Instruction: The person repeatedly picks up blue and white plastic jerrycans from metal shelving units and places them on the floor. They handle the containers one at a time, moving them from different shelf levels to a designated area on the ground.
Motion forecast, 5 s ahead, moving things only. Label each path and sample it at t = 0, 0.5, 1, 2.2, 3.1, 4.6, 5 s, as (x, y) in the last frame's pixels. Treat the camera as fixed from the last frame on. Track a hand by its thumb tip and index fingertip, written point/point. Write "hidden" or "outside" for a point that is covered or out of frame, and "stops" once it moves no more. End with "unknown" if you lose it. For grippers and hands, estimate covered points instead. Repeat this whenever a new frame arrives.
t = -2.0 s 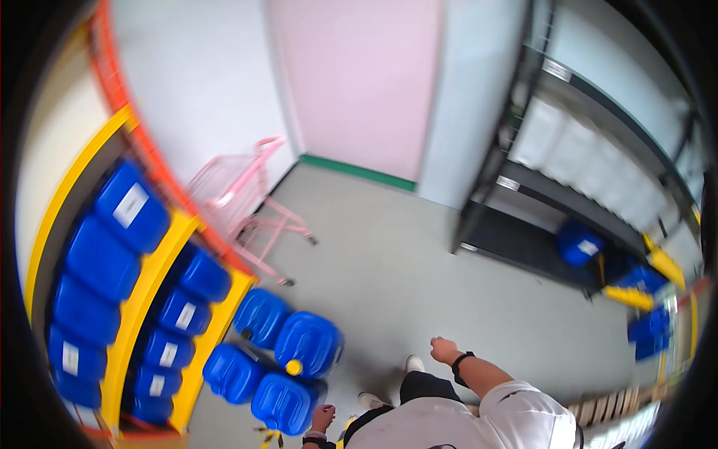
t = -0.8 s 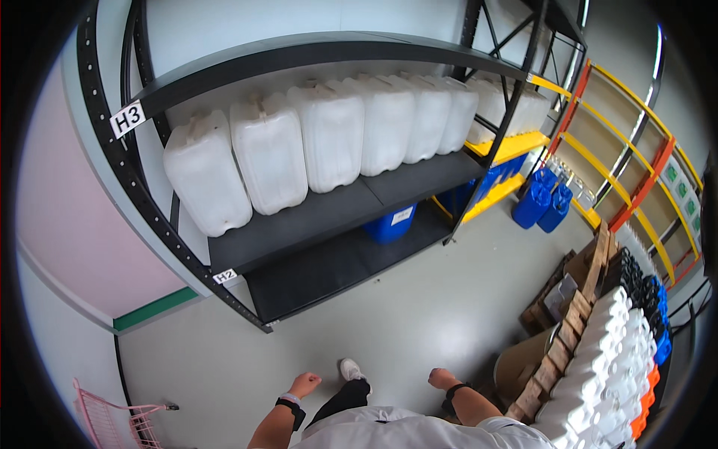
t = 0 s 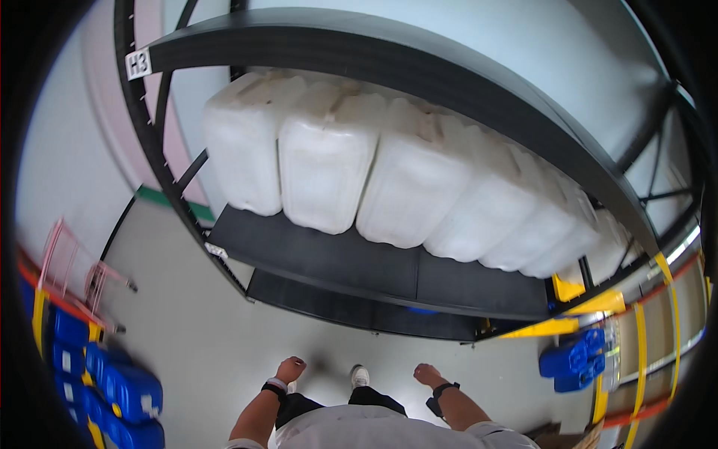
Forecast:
blue plastic jerrycan: (422, 310) (422, 310) (422, 310) (429, 311) (345, 425) hidden hidden
left hand: (307, 363)/(304, 362) (352, 410)/(347, 409) (395, 433)/(392, 433) (427, 384)/(424, 383) (356, 414)/(352, 415) unknown
right hand: (415, 374)/(417, 373) (426, 365)/(425, 363) (436, 375)/(433, 372) (459, 295)/(464, 286) (368, 419)/(363, 411) unknown

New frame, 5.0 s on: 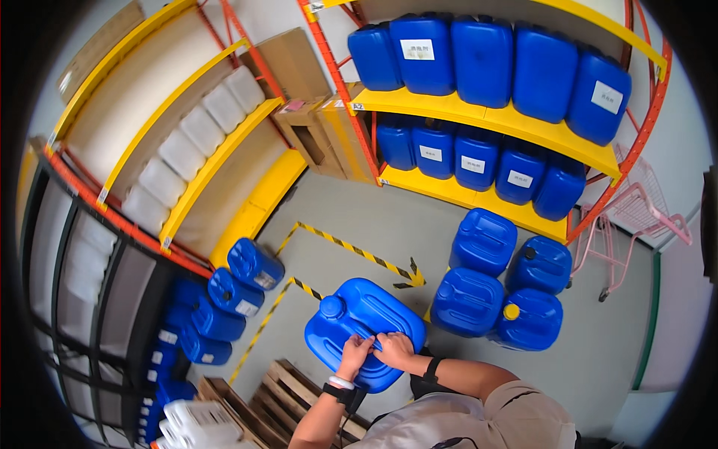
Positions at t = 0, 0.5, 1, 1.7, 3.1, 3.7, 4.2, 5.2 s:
blue plastic jerrycan: (365, 331) (396, 227) (428, 204) (436, 208) hidden hidden hidden hidden
left hand: (372, 335)/(368, 340) (397, 244)/(392, 247) (427, 215)/(422, 216) (423, 220)/(422, 222) (417, 275)/(415, 277) (415, 259)/(412, 257) (453, 331)/(449, 327) (557, 414)/(557, 408)
right hand: (377, 348)/(382, 340) (397, 252)/(403, 248) (420, 222)/(427, 221) (427, 221)/(429, 222) (360, 380)/(363, 383) (358, 376)/(360, 381) (386, 447)/outside outside

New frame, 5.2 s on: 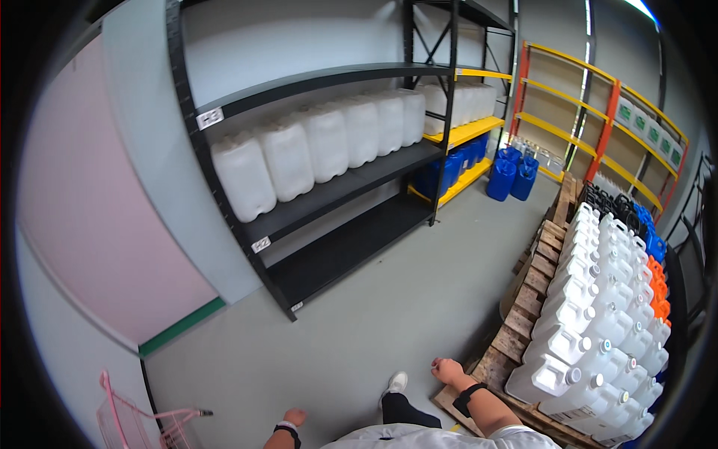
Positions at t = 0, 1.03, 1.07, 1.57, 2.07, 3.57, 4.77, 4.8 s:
white plastic jerrycan: (433, 110) (433, 110) (433, 110) (433, 110) (433, 110) (432, 117) (467, 114) (468, 113)
left hand: (306, 414)/(304, 416) (426, 241)/(423, 243) (432, 236)/(430, 237) (475, 194)/(473, 196) (474, 163)/(472, 164) (436, 93)/(429, 91) (485, 102)/(481, 103) (487, 103)/(483, 104)
right hand: (435, 371)/(435, 366) (499, 254)/(501, 254) (502, 252)/(504, 252) (522, 217)/(523, 218) (499, 165)/(498, 165) (433, 86)/(428, 83) (479, 99)/(480, 100) (481, 100)/(482, 100)

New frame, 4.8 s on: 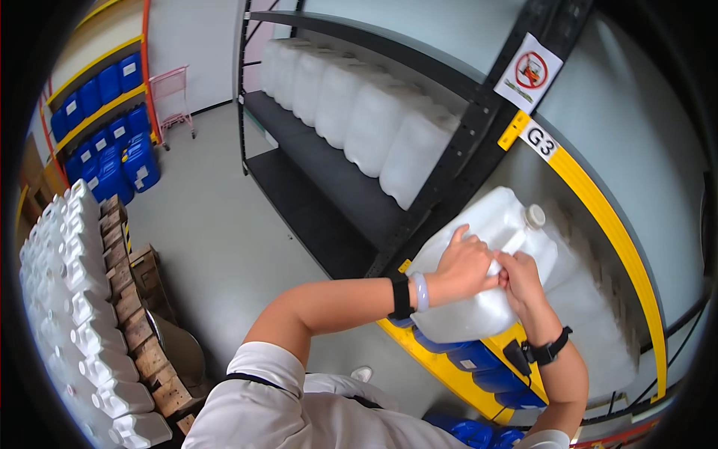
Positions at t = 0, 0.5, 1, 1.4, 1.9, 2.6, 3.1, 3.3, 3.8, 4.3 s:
white plastic jerrycan: (482, 267) (357, 284) (264, 234) (227, 203) (221, 181) (221, 169) (226, 174) (227, 173) (230, 168) (231, 167)
left hand: (497, 277)/(485, 263) (359, 282)/(345, 272) (260, 230)/(248, 230) (227, 203)/(218, 201) (216, 172)/(210, 170) (216, 164)/(214, 162) (226, 169)/(224, 170) (229, 167)/(227, 168) (229, 165)/(226, 165) (200, 169)/(199, 173)
right hand: (494, 250)/(500, 258) (358, 258)/(369, 264) (253, 218)/(258, 218) (218, 194)/(225, 197) (213, 174)/(217, 173) (214, 162)/(219, 162) (221, 166)/(226, 166) (225, 164)/(228, 163) (229, 162)/(231, 161) (241, 169)/(241, 170)

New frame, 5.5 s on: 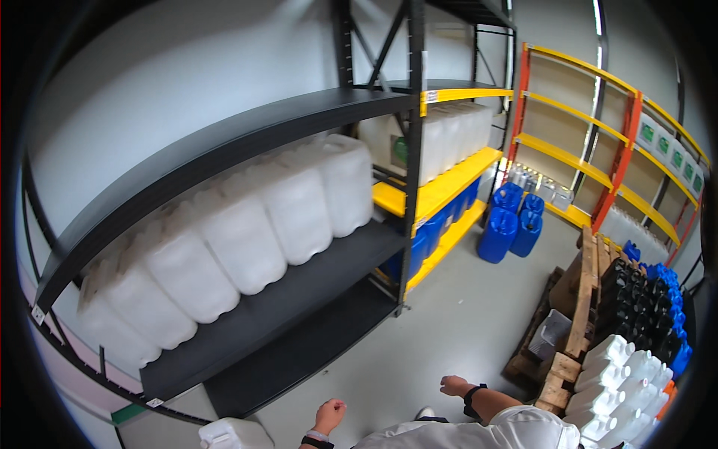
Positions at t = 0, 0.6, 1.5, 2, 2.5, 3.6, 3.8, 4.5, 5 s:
white jerrycan with green label: (406, 147) (406, 147) (406, 147) (406, 147) (413, 155) (437, 161) (451, 165) (496, 248) (475, 348)
left hand: (345, 406)/(341, 404) (453, 346)/(449, 344) (478, 223)/(475, 222) (452, 142)/(448, 138) (424, 122)/(414, 117) (453, 144)/(449, 143) (471, 153)/(468, 152) (518, 237)/(515, 236) (495, 353)/(485, 354)
right hand: (442, 389)/(442, 385) (505, 365)/(506, 362) (514, 290)/(515, 289) (517, 233)/(515, 233) (480, 171)/(477, 169) (443, 133)/(438, 130) (458, 141)/(455, 139) (498, 221)/(494, 221) (475, 328)/(468, 334)

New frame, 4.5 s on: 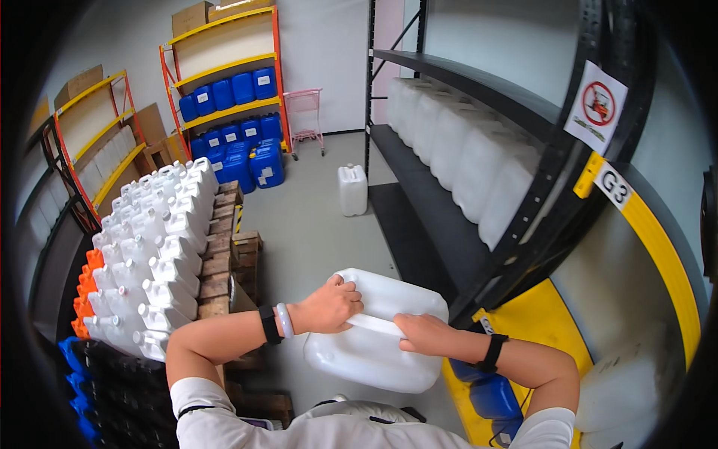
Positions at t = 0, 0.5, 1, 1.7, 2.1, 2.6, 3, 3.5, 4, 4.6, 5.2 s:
white jerrycan with green label: (376, 331) (310, 270) (304, 217) (308, 173) (315, 174) (323, 182) (322, 181) (322, 181) hidden hidden hidden
left hand: (349, 321)/(352, 312) (289, 255)/(296, 248) (287, 203)/(290, 201) (307, 170)/(309, 175) (314, 175)/(314, 180) (322, 184)/(323, 189) (322, 188)/(321, 192) (303, 193)/(303, 198) (271, 232)/(271, 238) (314, 260)/(318, 263) (365, 313)/(367, 314)
right hand: (404, 342)/(405, 328) (321, 270)/(323, 263) (305, 219)/(307, 217) (307, 177)/(311, 177) (314, 177)/(316, 178) (321, 189)/(324, 190) (323, 189)/(324, 190) (340, 184)/(342, 185) (307, 194)/(308, 195) (268, 211)/(271, 210) (267, 294)/(263, 300)

